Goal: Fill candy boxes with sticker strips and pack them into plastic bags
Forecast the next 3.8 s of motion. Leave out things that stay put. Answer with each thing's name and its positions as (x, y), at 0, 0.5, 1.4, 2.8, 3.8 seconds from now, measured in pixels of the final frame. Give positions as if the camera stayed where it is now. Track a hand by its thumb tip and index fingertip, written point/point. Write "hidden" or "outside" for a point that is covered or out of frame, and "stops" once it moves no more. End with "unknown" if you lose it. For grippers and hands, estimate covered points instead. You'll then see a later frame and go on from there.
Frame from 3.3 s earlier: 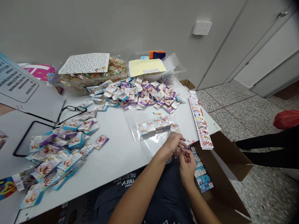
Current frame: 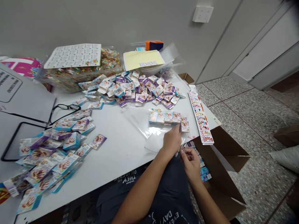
clear plastic bag of candy boxes: (167, 126) (169, 126) (170, 128) (171, 127) (151, 130)
left hand: (180, 133)/(182, 125) (179, 132)/(185, 126) (188, 134)/(188, 133) (183, 129)/(185, 127) (168, 142)/(167, 134)
right hand: (181, 150)/(182, 152) (179, 150)/(180, 152) (181, 151)/(182, 153) (186, 129)/(188, 122) (169, 134)/(170, 130)

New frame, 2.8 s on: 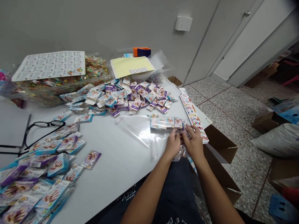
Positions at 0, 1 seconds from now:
clear plastic bag of candy boxes: (168, 131) (150, 137)
left hand: (181, 132)/(182, 129) (168, 148)/(166, 140)
right hand: (184, 131)/(184, 125) (168, 139)/(168, 136)

